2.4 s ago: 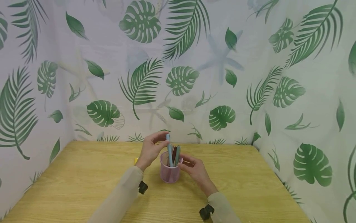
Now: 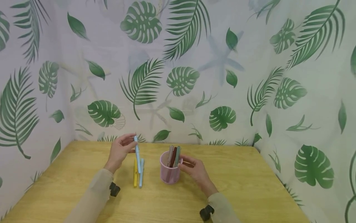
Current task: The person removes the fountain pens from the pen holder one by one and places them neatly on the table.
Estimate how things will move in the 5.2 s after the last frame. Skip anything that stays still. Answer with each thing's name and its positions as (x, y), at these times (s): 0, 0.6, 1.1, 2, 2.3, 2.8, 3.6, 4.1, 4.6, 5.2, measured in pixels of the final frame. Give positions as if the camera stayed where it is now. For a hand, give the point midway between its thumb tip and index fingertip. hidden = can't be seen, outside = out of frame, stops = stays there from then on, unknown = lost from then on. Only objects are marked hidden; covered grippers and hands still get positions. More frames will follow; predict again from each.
light blue fountain pen: (138, 154) (132, 159) (129, 164) (130, 172) stops
left hand: (146, 136) (142, 141) (140, 145) (141, 155) stops

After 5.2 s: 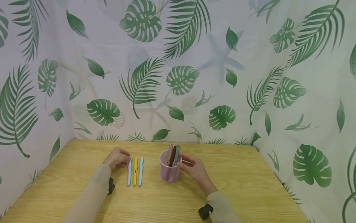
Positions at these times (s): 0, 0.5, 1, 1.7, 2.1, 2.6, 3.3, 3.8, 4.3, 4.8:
light blue fountain pen: (130, 172) (132, 164) stops
grayish pink fountain pen: (169, 158) (169, 158) (169, 158) (169, 158) (169, 158) (169, 158) (169, 158) (168, 156) (168, 153) (165, 148)
left hand: (140, 153) (143, 149) (148, 146) (164, 146) (168, 144) (174, 142) (179, 143) (177, 140) (175, 137) (171, 132)

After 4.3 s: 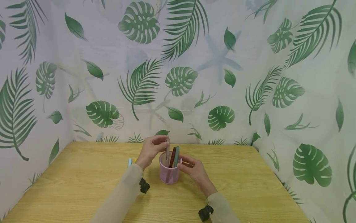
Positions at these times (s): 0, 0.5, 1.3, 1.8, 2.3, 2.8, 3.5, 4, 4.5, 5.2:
grayish pink fountain pen: (167, 154) (165, 149) (159, 145) (153, 148) (148, 153) (140, 154) (135, 157) (134, 159) (130, 162) (125, 168)
left hand: (175, 138) (171, 133) (163, 129) (155, 129) (151, 132) (145, 135) (142, 137) (142, 139) (139, 141) (138, 149)

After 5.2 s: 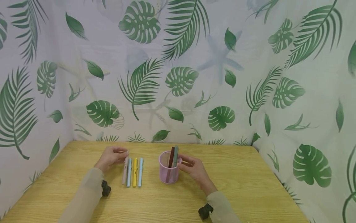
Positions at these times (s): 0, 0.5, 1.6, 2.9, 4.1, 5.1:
left hand: (138, 148) (136, 152) (135, 156) (133, 154) (145, 147) (160, 145)

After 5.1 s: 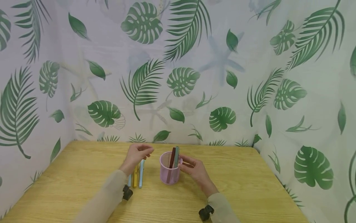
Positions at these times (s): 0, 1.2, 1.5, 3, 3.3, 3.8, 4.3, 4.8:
sage green fountain pen: (176, 159) (176, 159) (176, 159) (174, 161) (174, 161) (174, 160) (173, 154) (170, 149)
left hand: (161, 145) (179, 144) (182, 144) (184, 148) (184, 149) (183, 146) (178, 138) (172, 131)

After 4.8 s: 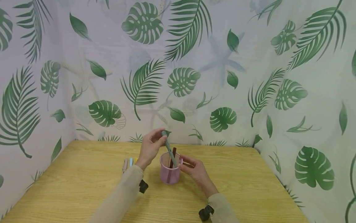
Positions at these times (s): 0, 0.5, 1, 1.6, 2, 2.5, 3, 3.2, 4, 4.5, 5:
sage green fountain pen: (170, 149) (162, 146) (152, 147) (143, 150) (139, 152) (136, 155) (131, 157) (129, 158) (121, 165) (119, 168) (116, 173)
left hand: (173, 131) (165, 128) (157, 129) (149, 131) (147, 133) (145, 135) (141, 138) (139, 139) (134, 145) (132, 149) (131, 154)

